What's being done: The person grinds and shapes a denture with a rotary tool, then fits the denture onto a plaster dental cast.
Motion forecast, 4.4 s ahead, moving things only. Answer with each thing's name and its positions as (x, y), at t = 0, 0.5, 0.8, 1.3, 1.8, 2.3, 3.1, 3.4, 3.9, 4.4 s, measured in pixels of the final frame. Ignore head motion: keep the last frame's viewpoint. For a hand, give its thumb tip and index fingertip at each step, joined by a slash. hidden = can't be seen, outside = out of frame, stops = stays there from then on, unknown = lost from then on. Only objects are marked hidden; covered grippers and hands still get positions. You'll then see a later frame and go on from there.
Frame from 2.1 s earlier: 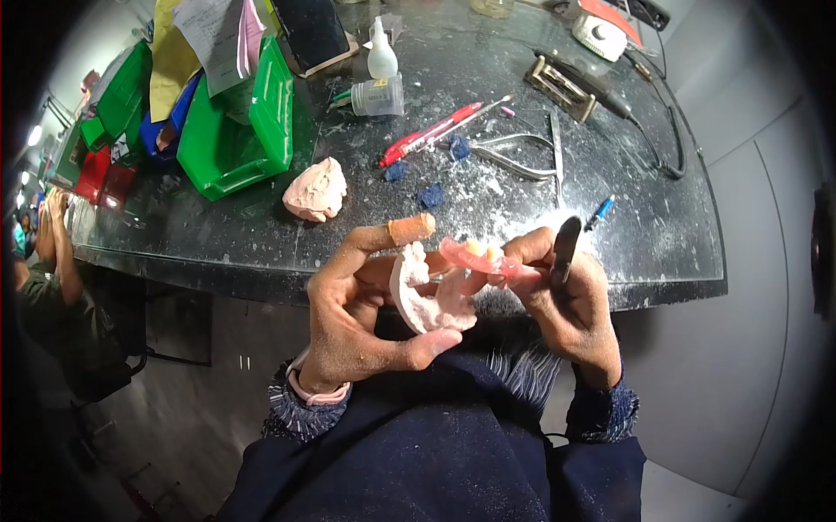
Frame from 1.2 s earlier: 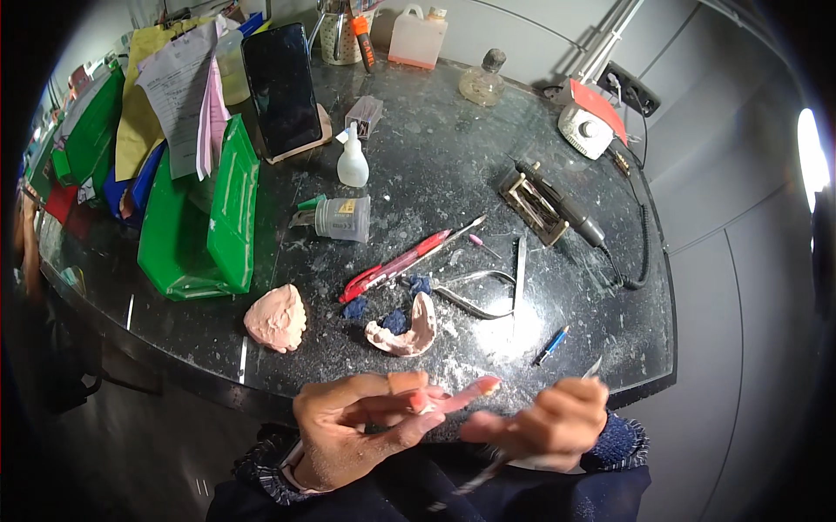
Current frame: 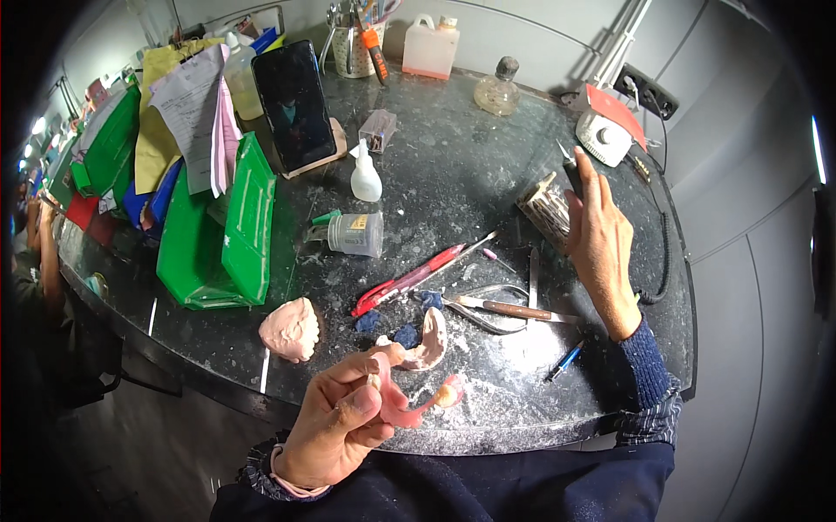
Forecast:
pink partial denture: (402, 412) (451, 418) (451, 397) (443, 395) stops
black corded rotary handpiece: (576, 183) (649, 308) (694, 495) outside (537, 478) (503, 468) (490, 465) (486, 459) (487, 461) (576, 486)
pink grinding bur: (490, 253) (490, 253) (490, 253) (490, 253) (490, 253) hidden hidden (569, 406) (610, 438) (635, 456)
thin metal bur: (562, 147) (693, 314) hidden outside hidden hidden hidden hidden hidden hidden
left hand: (360, 388)/(386, 345) (431, 421)/(433, 392) (459, 415)/(452, 382) outside (534, 509)/(506, 507) outside (497, 516)/(450, 510) (492, 511)/(458, 504) (498, 510)/(461, 507) (567, 503)/(562, 491)
right hand: (577, 193)/(581, 149) (659, 278)/(644, 258) (713, 508)/(679, 495) outside (619, 459)/(574, 460) (641, 172)/(622, 185) (551, 291)/(537, 289) (586, 400)/(569, 400) (535, 437)/(536, 443) (564, 520)/(554, 493)

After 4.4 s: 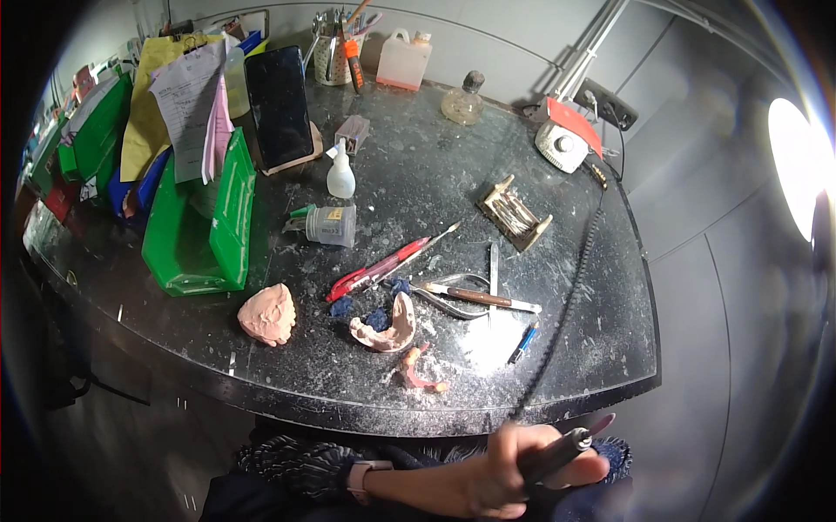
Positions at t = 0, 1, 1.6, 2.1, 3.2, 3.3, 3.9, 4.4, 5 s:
pink partial denture: (414, 375) (431, 376) (426, 395) (418, 417) (411, 433) (413, 421) (418, 380) (402, 404) (401, 421)
black corded rotary handpiece: (549, 458) (568, 148) (613, 149) (699, 229) hidden hidden (509, 347) (497, 393) (485, 366)
pink grinding bur: (601, 424) hidden (606, 116) hidden hidden hidden (498, 366) (486, 433) (420, 424)
left hand: (542, 476)/(535, 468) (425, 383)/(406, 374) (438, 413)/(411, 407) (435, 432)/(416, 435) (424, 454)/(364, 418) (427, 441)/(369, 404) (431, 400)/(399, 367) (389, 405)/(383, 379) (395, 415)/(389, 395)
right hand: (541, 479)/(527, 460) (560, 149)/(570, 140) (602, 130)/(622, 132) (734, 177)/(721, 146) unknown

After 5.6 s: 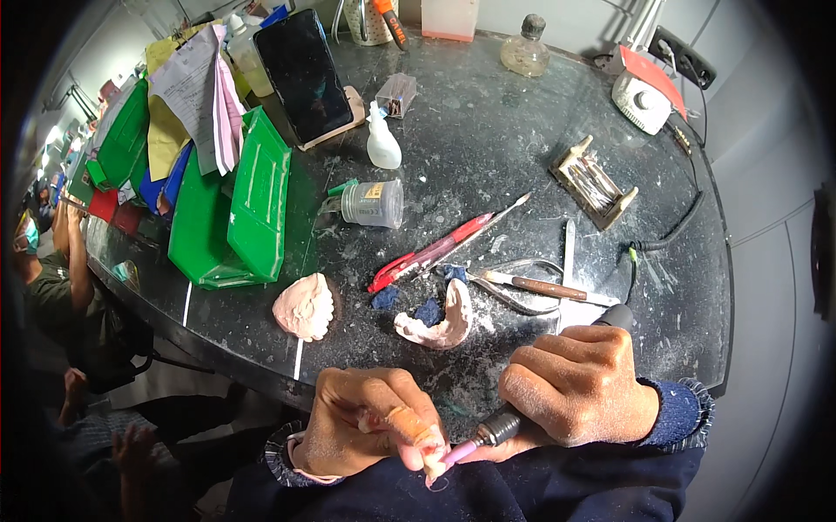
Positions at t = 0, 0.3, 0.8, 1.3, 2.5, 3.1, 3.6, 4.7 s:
pink partial denture: (430, 457) (429, 469) (431, 466) (418, 447) (438, 404) (437, 409) (410, 426) (431, 426)
black corded rotary handpiece: (545, 389) (545, 400) (552, 403) (674, 230) (570, 410) (563, 407) (580, 417) (580, 427)
pink grinding bur: (460, 453) (458, 468) (465, 477) (679, 206) (523, 507) (523, 481) (563, 478) (555, 500)
left hand: (417, 462)/(417, 438) (412, 462)/(419, 450) (407, 460)/(419, 447) (386, 441)/(393, 423) (446, 410)/(447, 364) (448, 411)/(446, 368) (400, 454)/(421, 390) (444, 432)/(436, 387)
right hand: (464, 442)/(539, 395) (465, 454)/(535, 405) (470, 454)/(537, 409) (658, 238)/(664, 200) (512, 419)/(487, 408) (497, 406)/(493, 386) (495, 460)/(504, 388) (492, 428)/(494, 401)

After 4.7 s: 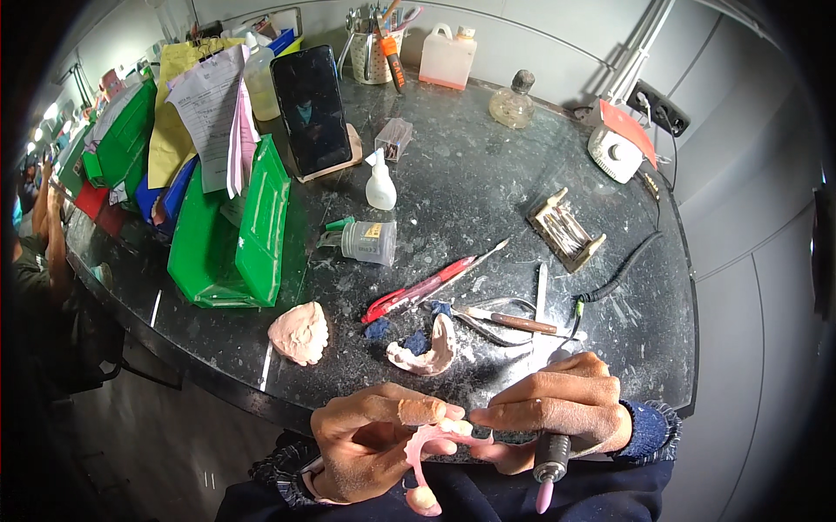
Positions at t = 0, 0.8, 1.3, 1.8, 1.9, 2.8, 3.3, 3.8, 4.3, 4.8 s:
pink partial denture: (428, 438) (413, 437) (410, 428) (415, 402) (415, 404) (436, 433) (409, 381) (429, 390) (393, 443) (357, 412)
black corded rotary handpiece: (559, 433) (614, 270) (622, 175) (630, 161) (627, 159) (560, 395) (548, 410) (559, 431) (645, 174) (631, 171)
pink grinding bur: (543, 496) (619, 270) hidden hidden hidden (554, 426) (512, 461) (509, 489) hidden hidden
left hand: (440, 444)/(434, 404) (430, 451)/(425, 408) (410, 472)/(398, 380) (438, 426)/(420, 349) (442, 430)/(427, 351) (440, 456)/(431, 407) (372, 460)/(331, 398) (400, 412)/(413, 386) (378, 463)/(401, 424) (374, 417)/(399, 406)
right hand: (481, 440)/(485, 413) (568, 268)/(601, 244) (612, 184)/(617, 162) (626, 165)/(620, 143) (627, 162)/(623, 145) (519, 418)/(468, 394) (476, 409)/(465, 382) (483, 403)/(468, 383) (627, 171)/(639, 154) (631, 176)/(633, 158)

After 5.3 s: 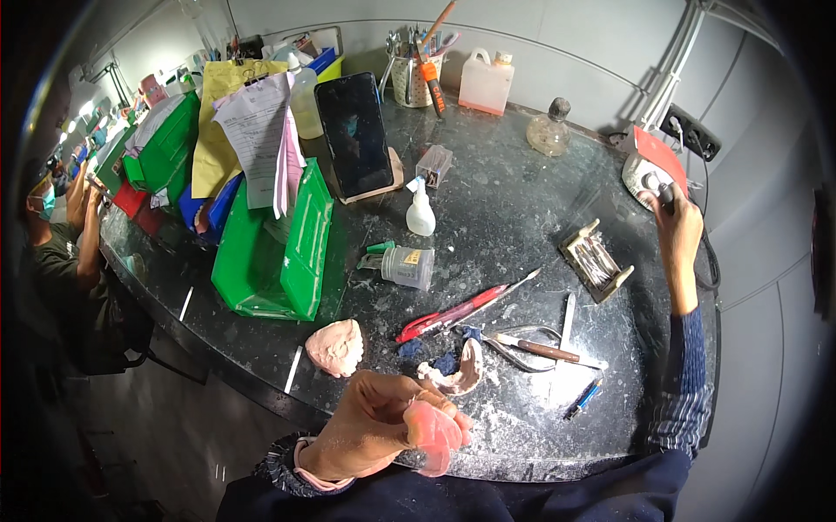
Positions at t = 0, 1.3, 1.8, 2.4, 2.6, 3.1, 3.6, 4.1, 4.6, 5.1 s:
pink partial denture: (434, 431) (487, 448) (487, 457) (487, 459) (493, 462) (485, 453) (479, 454) (484, 453) stops
black corded rotary handpiece: (667, 198) (553, 384) (558, 390) (554, 390) (555, 387) (550, 388) (547, 389) (548, 385) (548, 391) (556, 390)
pink grinding bur: hidden hidden hidden hidden (487, 447) hidden hidden hidden (468, 461) hidden
left hand: (415, 440)/(434, 409) (458, 453)/(455, 435) (462, 456)/(454, 441) (459, 461)/(454, 442) (457, 464)/(454, 443) (456, 453)/(451, 442) (452, 446)/(450, 435) (455, 450)/(457, 440) (455, 455)/(456, 439) (457, 452)/(447, 440)
right hand: (641, 195)/(664, 193) (483, 438)/(536, 396) (481, 441)/(544, 401) (479, 440)/(539, 402) (483, 438)/(539, 397) (480, 449)/(533, 400) (487, 451)/(528, 399) (491, 460)/(520, 396) (478, 450)/(524, 403) (484, 441)/(538, 404)

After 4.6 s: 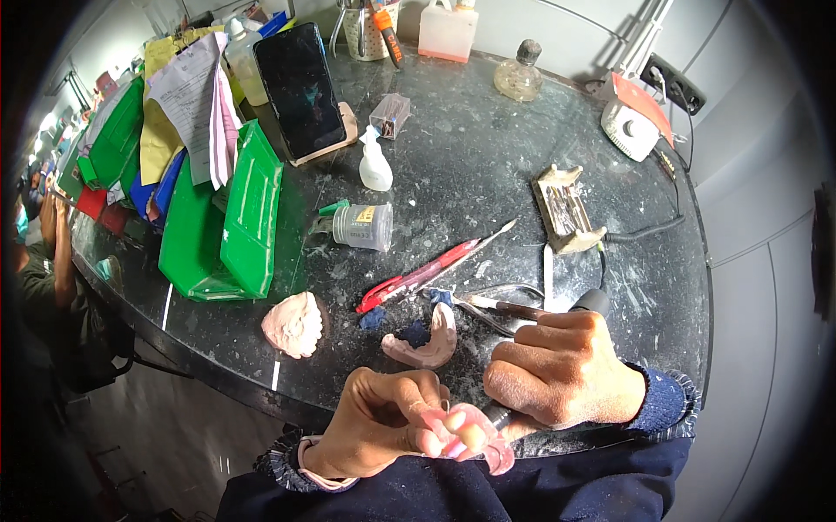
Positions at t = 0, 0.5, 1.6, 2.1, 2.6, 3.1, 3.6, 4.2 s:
pink partial denture: (473, 431) (469, 436) (489, 467) (490, 472) (478, 473) (468, 377) (471, 387) (477, 387)
black corded rotary handpiece: (541, 363) (550, 362) (562, 367) (564, 372) (554, 368) (557, 365) (559, 372) (560, 375)
pink grinding bur: (453, 448) hidden hidden hidden (475, 452) (495, 440) (503, 454) (508, 457)
left hand: (436, 446)/(436, 428) (439, 443)/(426, 429) (454, 461)/(451, 438) (456, 468)/(454, 444) (450, 463)/(439, 442) (445, 434)/(439, 428) (449, 439)/(428, 435) (451, 457)/(443, 426)
right hand: (464, 434)/(513, 377) (470, 424)/(529, 379) (508, 402)/(535, 380) (519, 399)/(538, 382) (472, 425)/(536, 383) (473, 416)/(537, 377) (478, 432)/(530, 384) (477, 435)/(534, 384)

